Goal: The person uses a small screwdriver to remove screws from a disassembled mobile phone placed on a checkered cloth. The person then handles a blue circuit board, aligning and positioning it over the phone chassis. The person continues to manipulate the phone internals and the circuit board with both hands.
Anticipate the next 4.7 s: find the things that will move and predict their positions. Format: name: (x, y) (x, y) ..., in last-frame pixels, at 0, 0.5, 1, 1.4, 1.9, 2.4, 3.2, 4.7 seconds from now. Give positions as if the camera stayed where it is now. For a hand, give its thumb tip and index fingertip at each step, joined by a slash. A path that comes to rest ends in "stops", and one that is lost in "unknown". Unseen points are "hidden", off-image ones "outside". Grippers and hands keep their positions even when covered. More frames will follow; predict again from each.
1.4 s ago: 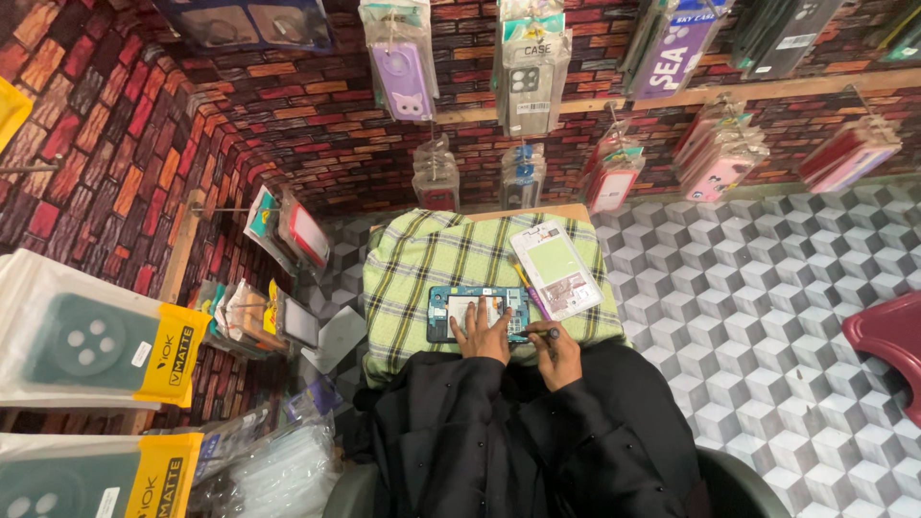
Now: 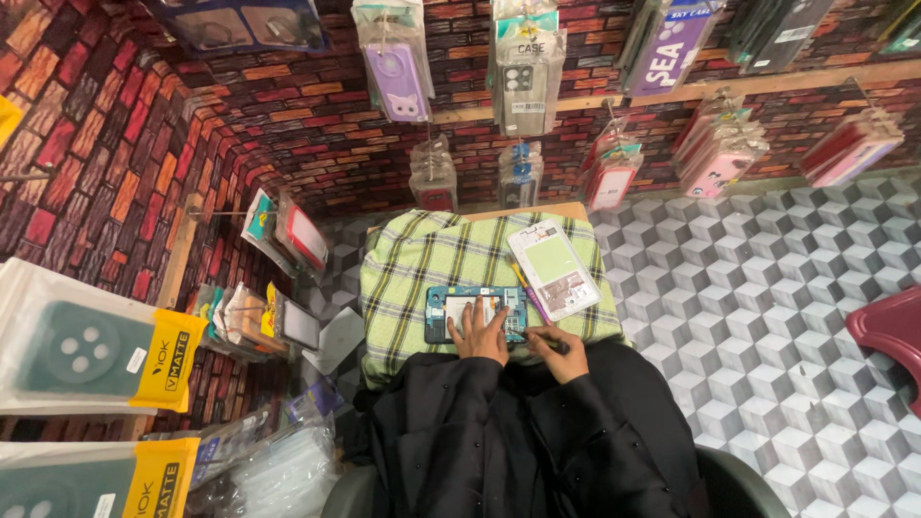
small dark screwdriver: (550, 341) (548, 342) (544, 343) (540, 346) (539, 348) (539, 347) (530, 352) (537, 349)

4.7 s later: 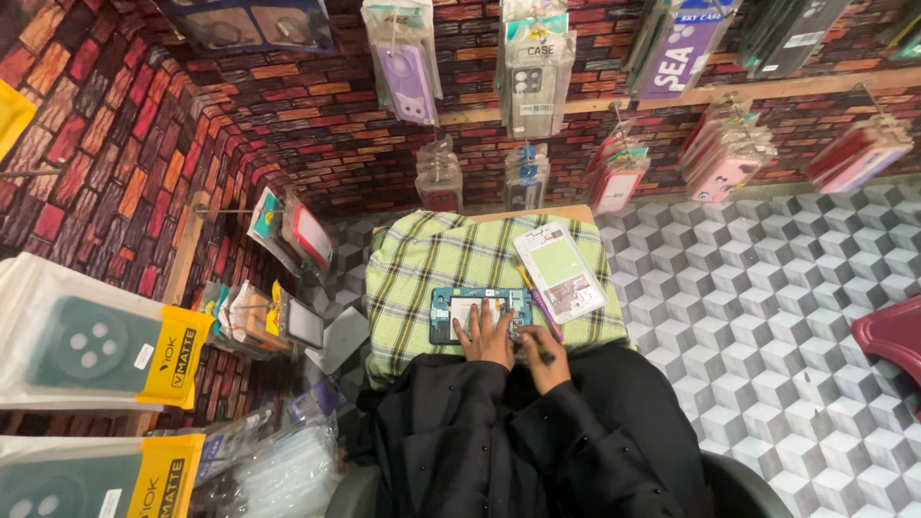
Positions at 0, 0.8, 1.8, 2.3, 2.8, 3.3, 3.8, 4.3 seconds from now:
small dark screwdriver: (541, 350) (518, 331) stops
right hand: (525, 337)/(521, 331) (509, 326)/(516, 313) stops

